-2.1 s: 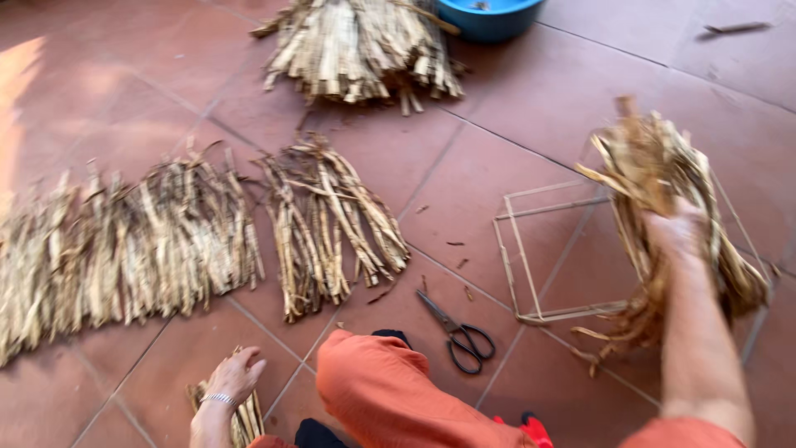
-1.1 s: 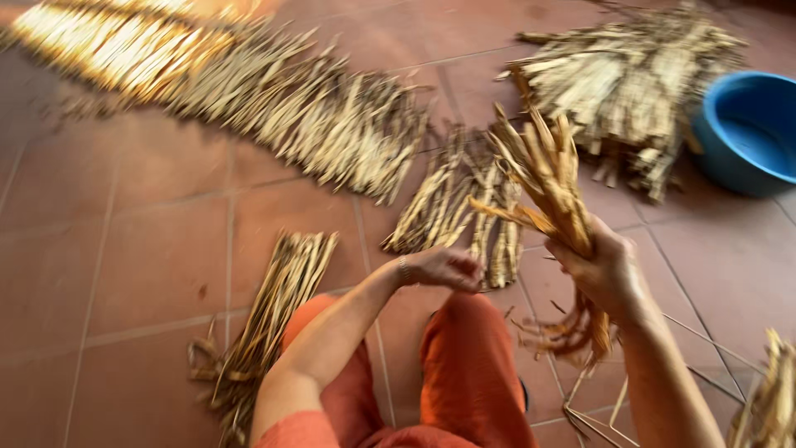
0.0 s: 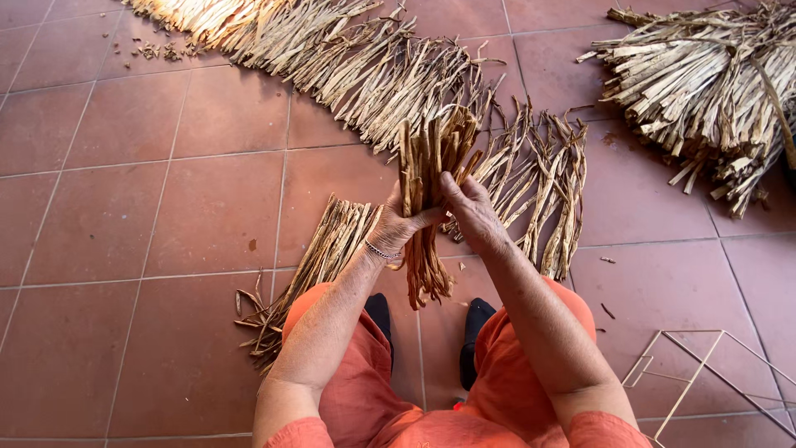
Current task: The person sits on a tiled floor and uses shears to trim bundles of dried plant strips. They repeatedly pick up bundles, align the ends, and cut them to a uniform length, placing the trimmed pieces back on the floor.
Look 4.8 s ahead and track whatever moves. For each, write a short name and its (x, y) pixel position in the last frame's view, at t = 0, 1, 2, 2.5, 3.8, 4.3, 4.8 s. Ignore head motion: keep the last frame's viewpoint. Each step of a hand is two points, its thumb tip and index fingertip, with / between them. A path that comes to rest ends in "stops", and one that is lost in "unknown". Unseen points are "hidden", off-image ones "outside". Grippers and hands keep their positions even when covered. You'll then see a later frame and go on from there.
bundle of dried plant strips: (427, 199) (437, 203) (434, 206) (438, 213) (436, 209) (438, 210) (426, 218)
left hand: (436, 211)/(432, 184) (422, 201)/(421, 196) (427, 208)/(429, 198) (426, 205)/(433, 205) (413, 212)/(416, 206) (406, 203)/(405, 203) (404, 250)/(405, 233)
right hand: (445, 179)/(439, 178) (462, 182)/(451, 181) (446, 193)/(445, 189) (448, 193)/(453, 183) (453, 200)/(454, 198) (475, 180)/(472, 178) (452, 197)/(449, 198)

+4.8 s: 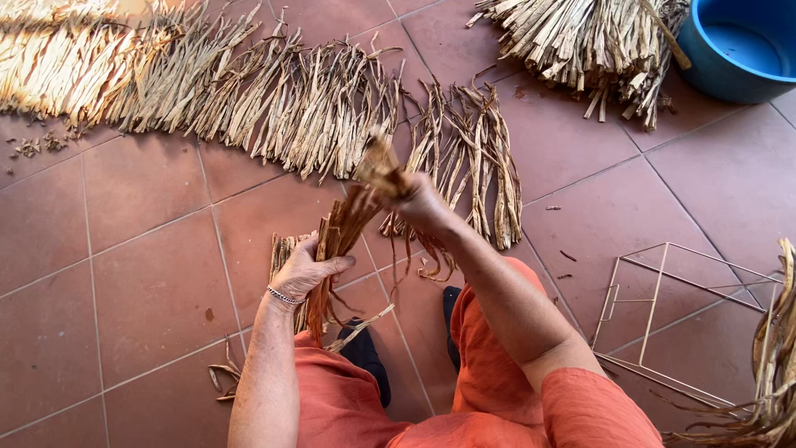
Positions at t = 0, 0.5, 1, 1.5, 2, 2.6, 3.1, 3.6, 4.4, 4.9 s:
bundle of dried plant strips: (358, 224) (398, 203) (359, 200) (353, 205) (360, 212) (363, 211) (359, 213) (362, 218) stops
left hand: (348, 262)/(345, 245) (333, 249)/(328, 248) (260, 194)/(270, 202) (314, 202)/(314, 208) (328, 201)/(332, 195) (342, 197)/(347, 185) (326, 197)/(345, 186) (332, 192)/(348, 197) (332, 189)/(338, 215) (327, 195)/(340, 184)
right hand: (375, 197)/(371, 199) (456, 125)/(462, 128) (422, 170)/(425, 162) (386, 191)/(380, 184) (368, 193)/(368, 184) (352, 199)/(349, 192) (346, 211)/(344, 205) (355, 206)/(351, 199) (348, 223)/(348, 210) (348, 221)/(346, 205)

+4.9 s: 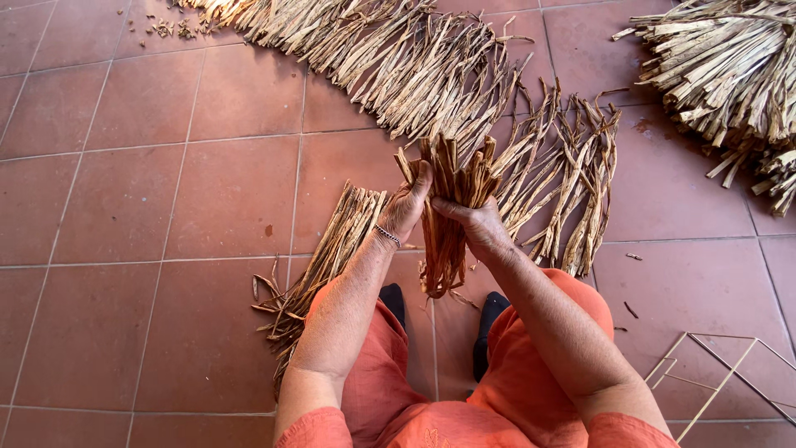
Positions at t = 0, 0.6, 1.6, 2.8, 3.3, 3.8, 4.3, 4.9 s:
bundle of dried plant strips: (448, 209) (447, 213) (458, 207) (443, 221) (432, 218) (423, 227) (409, 211) (336, 214)
left hand: (425, 171)/(434, 163) (397, 162)/(433, 137) (469, 244)/(476, 207) (461, 236)/(462, 226) (450, 222)/(452, 216) (447, 233)/(450, 205) (428, 221)/(426, 207) (350, 207)/(336, 181)
right hand: (438, 204)/(439, 187) (430, 216)/(430, 197) (446, 213)/(444, 192) (437, 116)/(404, 79) (467, 123)/(473, 104) (455, 192)/(454, 177) (506, 146)/(503, 129) (642, 227)/(641, 233)

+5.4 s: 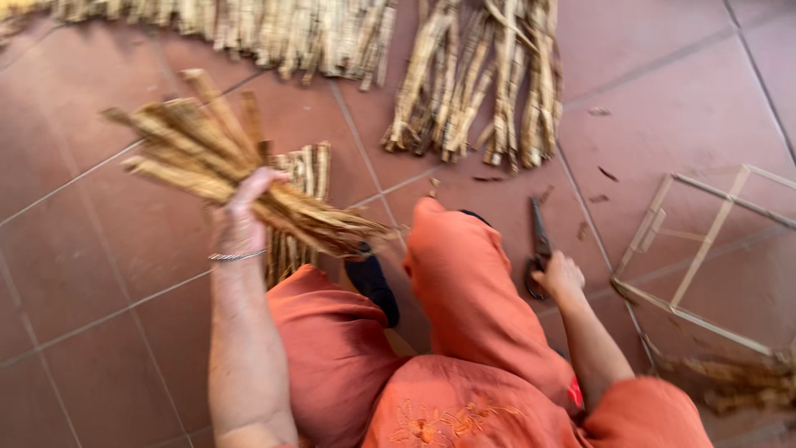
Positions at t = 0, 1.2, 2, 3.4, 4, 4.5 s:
bundle of dried plant strips: (249, 184) (338, 127) (345, 140) (320, 131) (334, 134) (329, 131)
black metal shears: (540, 249) (363, 53) (406, 21) (367, 116) (377, 103) (343, 135)
left hand: (268, 175)/(253, 155) (356, 118)/(353, 97) (357, 131)/(363, 126) (329, 104)/(344, 118) (348, 109)/(354, 127) (349, 102)/(335, 82)
right hand: (529, 274)/(552, 256) (361, 94)/(379, 38) (394, 66)/(411, 14) (389, 128)/(385, 77) (393, 112)/(395, 92) (362, 154)/(368, 103)

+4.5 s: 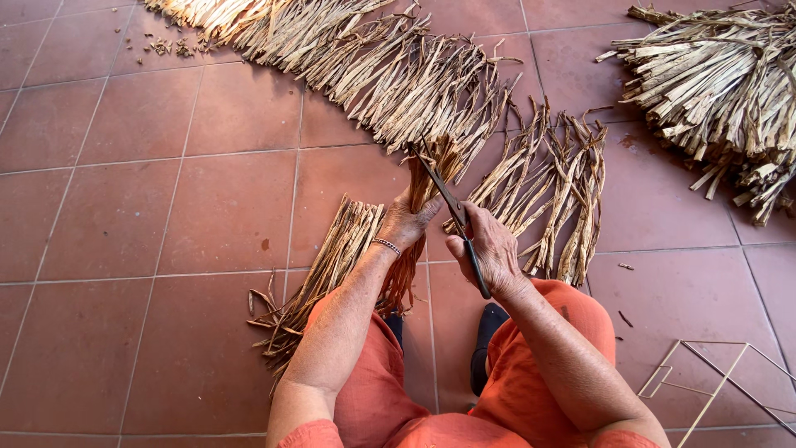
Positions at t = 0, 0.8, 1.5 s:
black metal shears: (456, 218) (473, 210) (473, 214)
left hand: (444, 200)/(435, 184) (424, 195)/(436, 200) (443, 207)/(438, 206)
right hand: (448, 238)/(464, 206) (467, 221)/(467, 206) (462, 231)/(473, 197)

